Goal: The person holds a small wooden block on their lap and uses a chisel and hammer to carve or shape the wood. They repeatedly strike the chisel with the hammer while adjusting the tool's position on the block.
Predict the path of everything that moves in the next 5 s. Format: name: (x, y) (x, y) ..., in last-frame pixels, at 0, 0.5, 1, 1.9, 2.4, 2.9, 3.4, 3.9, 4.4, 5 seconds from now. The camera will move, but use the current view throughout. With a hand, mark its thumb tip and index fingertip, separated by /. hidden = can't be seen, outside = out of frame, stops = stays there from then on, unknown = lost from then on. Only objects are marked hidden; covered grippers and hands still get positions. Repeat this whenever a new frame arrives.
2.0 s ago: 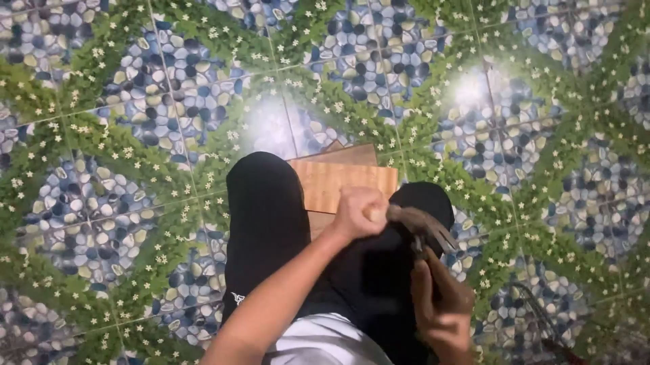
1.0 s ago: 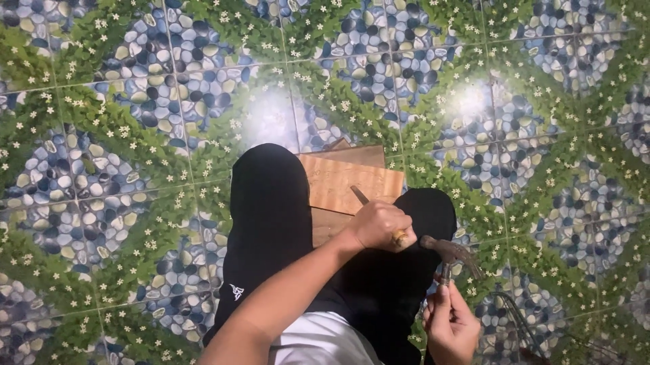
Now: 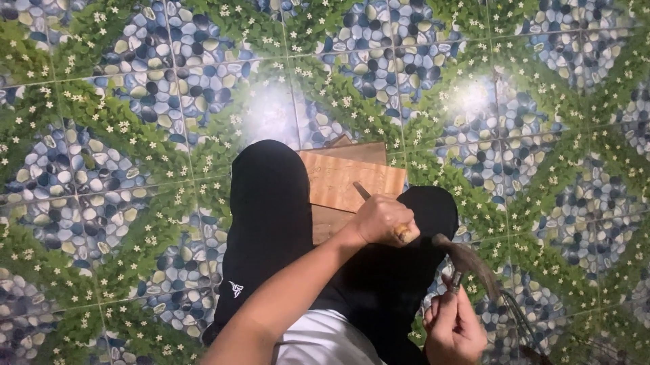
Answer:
metal claw hammer: (458, 275) (445, 274) (445, 270) (447, 272) (436, 252) (473, 272) (479, 269) (476, 268) (474, 269) (473, 261)
wooden-handled chisel: (382, 211) (381, 204) (380, 205) (381, 207) (381, 200) (387, 203) (384, 200) (384, 201) (384, 200) (387, 195)
left hand: (407, 224)/(397, 229) (402, 212)/(391, 220) (403, 213)/(392, 220) (401, 220)/(390, 222) (404, 212)/(402, 215) (413, 211)/(401, 218) (407, 208)/(395, 214) (408, 210)/(397, 216) (408, 204)/(394, 214) (412, 195)/(397, 206)
right hand: (449, 292)/(446, 273) (443, 294)/(430, 274) (446, 288)/(433, 269) (448, 290)/(426, 286) (429, 274)/(442, 258) (457, 285)/(449, 270) (466, 281)/(455, 267) (462, 280)/(451, 266) (460, 280)/(448, 268) (460, 274)/(449, 257)

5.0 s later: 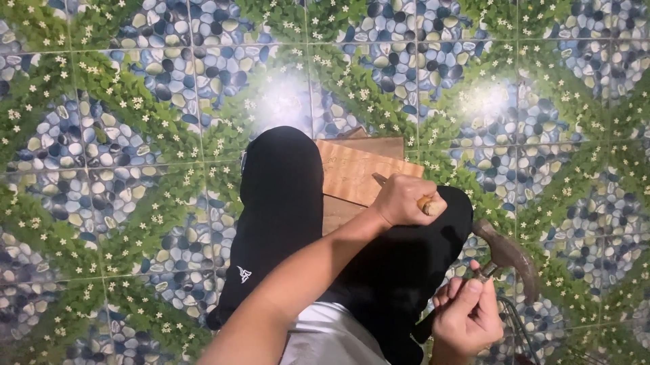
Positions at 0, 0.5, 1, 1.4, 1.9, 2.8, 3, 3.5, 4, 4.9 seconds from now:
metal claw hammer: (490, 268) (471, 247) (497, 250) (459, 228) (481, 249) (482, 255) (480, 255) (478, 252) (479, 254) (464, 246)
left hand: (430, 195)/(414, 205) (430, 186)/(415, 197) (432, 185)/(415, 196) (431, 195)/(426, 194) (439, 198)/(422, 207) (434, 199)/(420, 211) (430, 197)/(415, 206) (431, 199)/(419, 209) (432, 200)/(419, 211) (427, 179)/(411, 190)
right hand: (475, 279)/(464, 261) (458, 263)/(449, 251) (485, 264)/(471, 246) (446, 248)/(436, 249) (470, 264)/(461, 246) (472, 271)/(463, 254) (472, 270)/(463, 253) (470, 268)/(461, 250) (469, 269)/(461, 253) (457, 262)/(453, 241)

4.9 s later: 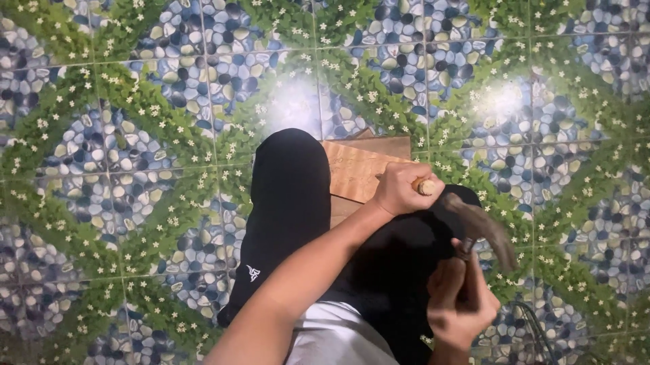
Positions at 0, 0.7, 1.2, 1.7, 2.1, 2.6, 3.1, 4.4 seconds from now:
metal claw hammer: (467, 243) (447, 217) (476, 241) (474, 247) (469, 247) (469, 246) (470, 211) (454, 189)
wooden-handled chisel: (405, 182) (399, 174) (351, 145) (355, 149) (357, 149) (362, 148) (369, 154) (374, 159)
left hand: (430, 177)/(414, 188) (421, 184)/(413, 180) (366, 128)/(357, 146) (363, 128)/(347, 144) (365, 130)/(355, 144) (375, 135)/(362, 151) (383, 142)/(370, 157) (393, 148)/(378, 166)
right hand: (461, 259)/(456, 238) (438, 234)/(437, 246) (471, 260)/(465, 241) (467, 266)/(458, 249) (462, 266)/(452, 255) (463, 264)/(450, 255) (467, 236)/(463, 215) (461, 216)/(457, 198)

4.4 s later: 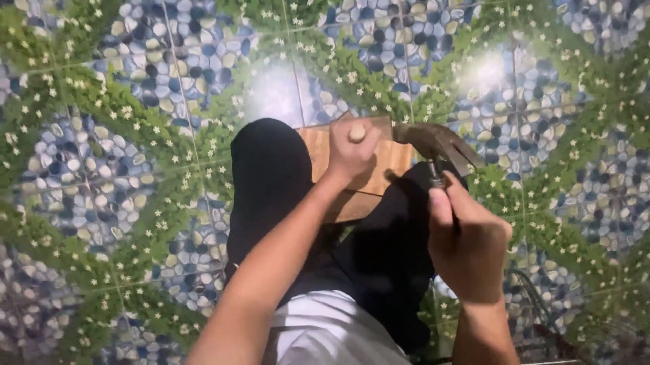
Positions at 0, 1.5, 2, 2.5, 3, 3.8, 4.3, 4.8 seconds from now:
metal claw hammer: (435, 167) (428, 203) (411, 170) (411, 179) (432, 222) (428, 224) (425, 224) (423, 222)
wooden-handled chisel: (354, 143) (349, 144) (358, 149) (361, 151) (342, 148) stops
left hand: (373, 129)/(359, 150) (365, 129)/(349, 147) (375, 140)/(365, 151) (379, 146)/(369, 157) (355, 135)/(338, 154) (362, 131)/(345, 152) stops
right hand: (443, 195)/(439, 176) (430, 225)/(422, 216) (400, 186)/(401, 184) (413, 203)/(409, 179) (430, 243)/(429, 231) (425, 244)/(417, 237) stops

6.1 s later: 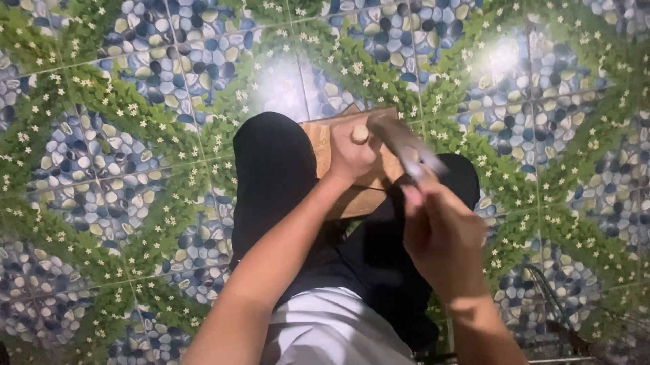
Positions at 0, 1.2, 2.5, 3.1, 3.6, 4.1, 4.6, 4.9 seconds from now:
metal claw hammer: (415, 170) (430, 213) (422, 201) (408, 169) (401, 171) (438, 189) (429, 188) (426, 195)
left hand: (383, 126)/(381, 139) (365, 131)/(348, 151) (370, 137)/(353, 155) (370, 133)/(359, 148) (373, 144)/(374, 151) (371, 126)/(361, 144) (382, 122)/(367, 143) (380, 124)/(363, 144)
right hand: (411, 195)/(411, 183) (431, 238)/(429, 219) (426, 225)/(421, 208) (409, 195)/(408, 208) (408, 195)/(404, 166) (435, 206)/(423, 196) (429, 203)/(410, 194) (422, 212)/(409, 198)

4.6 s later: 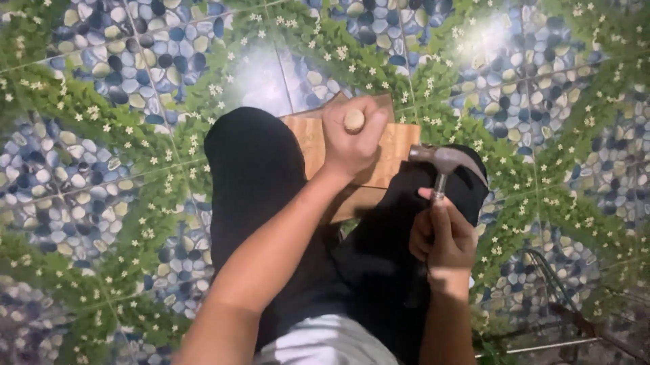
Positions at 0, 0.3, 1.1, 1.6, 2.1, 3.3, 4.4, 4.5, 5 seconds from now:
metal claw hammer: (440, 185) (436, 193) (442, 212) (443, 208) (442, 213) (460, 169) (513, 200) (461, 186) (512, 202)
wooden-handled chisel: (353, 130) (355, 131) (367, 139) (371, 143) (374, 141) (393, 142) (400, 147) stops
left hand: (383, 111)/(367, 137) (380, 114)/(362, 138) (391, 128)/(376, 148) (396, 131)/(378, 151) (398, 127)/(376, 151) (423, 144)/(395, 159) (433, 156)/(402, 162) (433, 160)/(408, 167) (430, 159)/(396, 162)
right hand: (441, 202)/(418, 193) (434, 212)/(417, 197) (439, 233)/(423, 215) (440, 230)/(424, 213) (439, 230)/(422, 215) (461, 198)/(441, 200) (504, 223)/(490, 210) (459, 213)/(445, 223) (504, 224)/(495, 200)

